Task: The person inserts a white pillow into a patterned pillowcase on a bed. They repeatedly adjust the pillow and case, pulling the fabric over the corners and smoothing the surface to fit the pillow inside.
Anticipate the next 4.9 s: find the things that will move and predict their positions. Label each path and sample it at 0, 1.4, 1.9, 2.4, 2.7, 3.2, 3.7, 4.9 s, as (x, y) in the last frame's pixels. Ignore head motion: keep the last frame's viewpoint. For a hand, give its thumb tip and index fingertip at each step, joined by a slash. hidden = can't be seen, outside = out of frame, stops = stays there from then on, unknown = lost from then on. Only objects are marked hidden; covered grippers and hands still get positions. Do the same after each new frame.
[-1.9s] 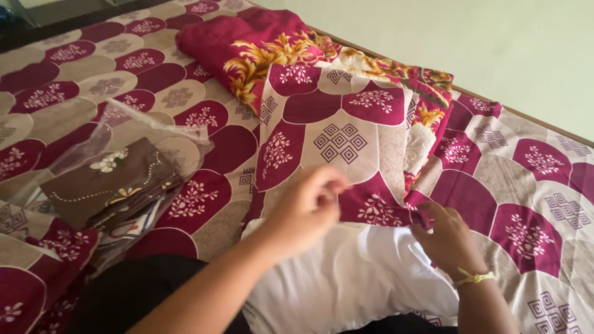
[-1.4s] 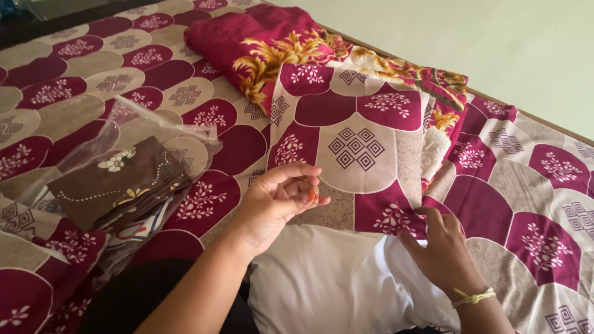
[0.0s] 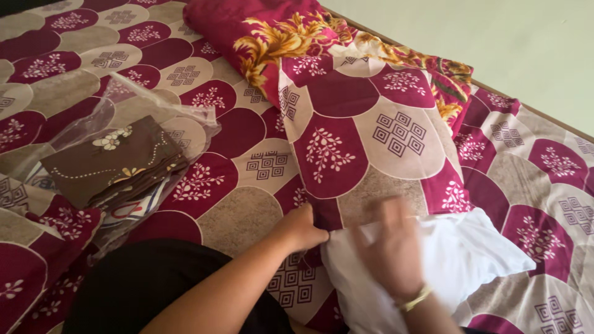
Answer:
white pillow: (441, 264) (426, 258) (454, 255) (427, 264) (434, 263) (428, 263) (439, 265) (437, 244)
maroon and beige patterned pillowcase: (373, 144) (371, 141) (373, 137) (370, 140) (372, 142) (369, 142) (369, 143) (373, 130)
left hand: (324, 235)/(312, 215) (322, 228)/(302, 214) (329, 219)/(321, 206) (320, 220)/(309, 211) (315, 221)/(311, 212) (313, 221)/(310, 215) (313, 225)/(311, 213) (366, 232)/(383, 202)
right hand: (356, 226)/(370, 211) (329, 270)/(338, 240) (385, 233)/(385, 198) (328, 257)/(326, 222) (349, 241)/(343, 226) (333, 259)/(327, 218) (354, 239)/(352, 219) (351, 192)/(358, 182)

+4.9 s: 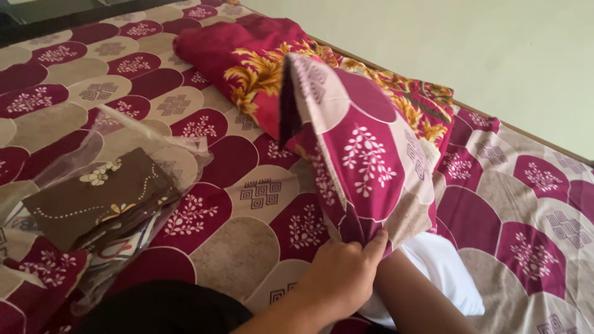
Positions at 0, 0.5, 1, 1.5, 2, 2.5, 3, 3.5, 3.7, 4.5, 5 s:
white pillow: (436, 267) (430, 242) (402, 265) (377, 272) (380, 269) (324, 250) (310, 249) (314, 251) (316, 248) (315, 254) (268, 252)
maroon and beige patterned pillowcase: (367, 156) (382, 141) (354, 144) (356, 152) (351, 151) (358, 150) (348, 145) (345, 147) (345, 145) (347, 149) (358, 160)
left hand: (368, 264)/(383, 231) (360, 252)/(373, 233) (292, 228)/(297, 191) (296, 236)/(295, 201) (343, 235)/(341, 207) (415, 305)/(405, 245) (384, 269)/(405, 241) (384, 261)/(390, 248) (391, 265)/(393, 254) (391, 280)/(402, 260) (342, 243)/(345, 235)
right hand: (347, 216)/(352, 206) (339, 189)/(346, 180) (301, 233)/(303, 214) (439, 248)/(441, 241) (416, 248)/(442, 262) (417, 252)/(406, 241) (419, 262)/(389, 248) (407, 225)/(424, 205) (414, 230)/(423, 208) (401, 234)/(398, 222) (371, 271)/(366, 252)

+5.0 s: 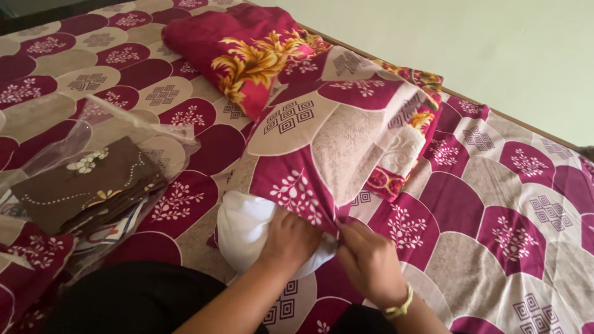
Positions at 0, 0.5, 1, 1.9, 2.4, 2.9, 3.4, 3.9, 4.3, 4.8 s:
white pillow: (246, 230) (230, 223) (274, 241) (358, 271) (348, 272) (408, 279) (413, 278) (334, 275) (380, 283) (413, 284)
maroon and beige patterned pillowcase: (329, 139) (328, 158) (345, 158) (363, 158) (365, 157) (369, 159) (367, 156) (365, 158) (370, 161) (371, 159)
left hand: (318, 221)/(322, 215) (314, 214)/(316, 204) (360, 282)/(379, 254) (278, 229)/(262, 205) (291, 225)/(279, 225) (298, 208)/(289, 209) (292, 211)/(281, 207) (297, 211)/(290, 212) (306, 214)/(301, 213) (306, 217)/(297, 216)
right hand: (341, 245)/(337, 227) (319, 279)/(314, 264) (398, 227)/(392, 224) (446, 217)/(444, 209) (369, 231)/(384, 217) (322, 267)/(318, 227) (346, 256)/(341, 230) (336, 263)/(370, 227) (294, 281)/(306, 242) (339, 247)/(353, 213)

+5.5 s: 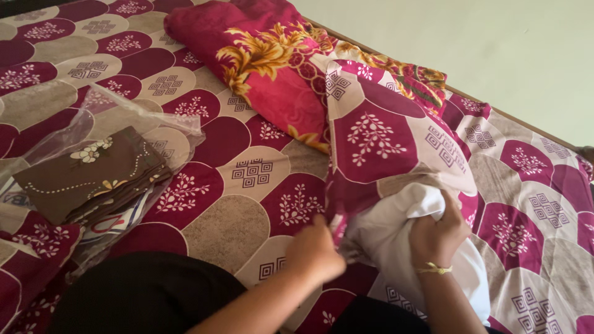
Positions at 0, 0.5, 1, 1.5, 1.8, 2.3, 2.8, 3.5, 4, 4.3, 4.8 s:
white pillow: (399, 241) (422, 271) (433, 278) (379, 275) (394, 275) (380, 249) (349, 224) (337, 220) (327, 198) (327, 191) (324, 195)
maroon and beige patterned pillowcase: (394, 144) (391, 155) (403, 159) (394, 158) (394, 157) (386, 142) (362, 120) (358, 125) (361, 119) stops
left hand: (332, 259)/(319, 228) (342, 249)/(334, 236) (344, 254)/(344, 242) (323, 261)/(311, 235) (343, 240)/(304, 206) (325, 214)/(313, 191) (292, 173)/(275, 150) (374, 302)/(387, 295) (352, 227)/(368, 225) (348, 219)/(356, 202) (361, 225)/(366, 219)
right hand: (431, 203)/(440, 182) (348, 241)/(356, 216) (340, 246)/(338, 224) (393, 273)/(387, 260) (443, 259)/(456, 231) (435, 213)/(439, 210) (412, 199)/(417, 191) (399, 211)/(404, 208) (410, 201)/(403, 199) (392, 210)/(408, 194) (398, 203)/(403, 193)

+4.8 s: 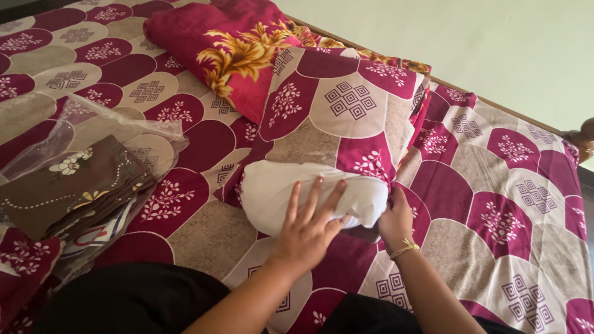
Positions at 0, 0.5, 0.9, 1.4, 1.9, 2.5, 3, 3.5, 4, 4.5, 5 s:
white pillow: (302, 195) (309, 207) (294, 201) (297, 206) (271, 198) (282, 211) (277, 217) (274, 214) (274, 192) (273, 209) (276, 211)
maroon and beige patterned pillowcase: (336, 113) (338, 121) (336, 121) (337, 123) (332, 121) (333, 128) (330, 131) (343, 131) (351, 123) (345, 127) (348, 131)
left hand: (339, 223)/(345, 217) (374, 256)/(374, 246) (358, 239)/(365, 225) (358, 246)/(356, 239) (327, 225)/(335, 209) (338, 265)/(350, 243) (339, 248)/(327, 213) (347, 253)/(338, 196) (356, 179)/(345, 152) (346, 209)/(348, 184) (360, 184)/(360, 180)
right hand: (380, 198)/(385, 188) (393, 191)/(386, 189) (381, 202)/(391, 197) (374, 207)/(376, 204) (346, 225)/(358, 205) (364, 218)/(373, 214) (350, 202)/(353, 177) (353, 197)/(345, 184) (342, 212)/(337, 198) (349, 206)/(350, 191) (372, 200)/(359, 184)

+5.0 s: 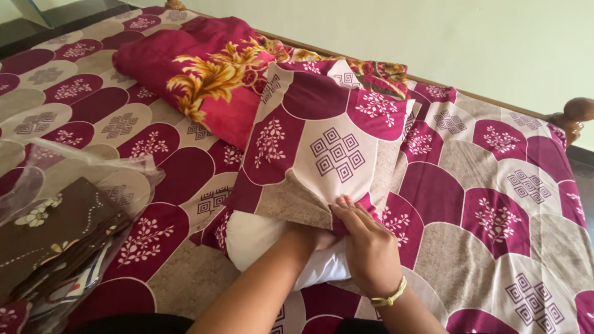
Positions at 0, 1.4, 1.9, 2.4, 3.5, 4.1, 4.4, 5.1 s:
white pillow: (260, 239) (275, 245) (264, 236) (262, 233) (259, 236) (257, 237) (262, 239) (295, 248)
maroon and beige patterned pillowcase: (323, 148) (320, 151) (318, 149) (315, 150) (310, 155) (307, 157) (307, 157) (321, 156)
left hand: (344, 202)/(345, 196) (332, 299)/(348, 256) (327, 250)/(342, 223) (313, 240)/(327, 219) (325, 256)/(341, 235) (333, 263)/(341, 255) (334, 274)/(343, 268) (274, 282)/(284, 273)
right hand: (353, 222)/(337, 206) (374, 240)/(387, 206) (380, 221)/(382, 201) (364, 237)/(376, 225) (337, 269)/(340, 256) (340, 289)/(338, 272) (345, 288)/(345, 273) (351, 266)/(358, 255)

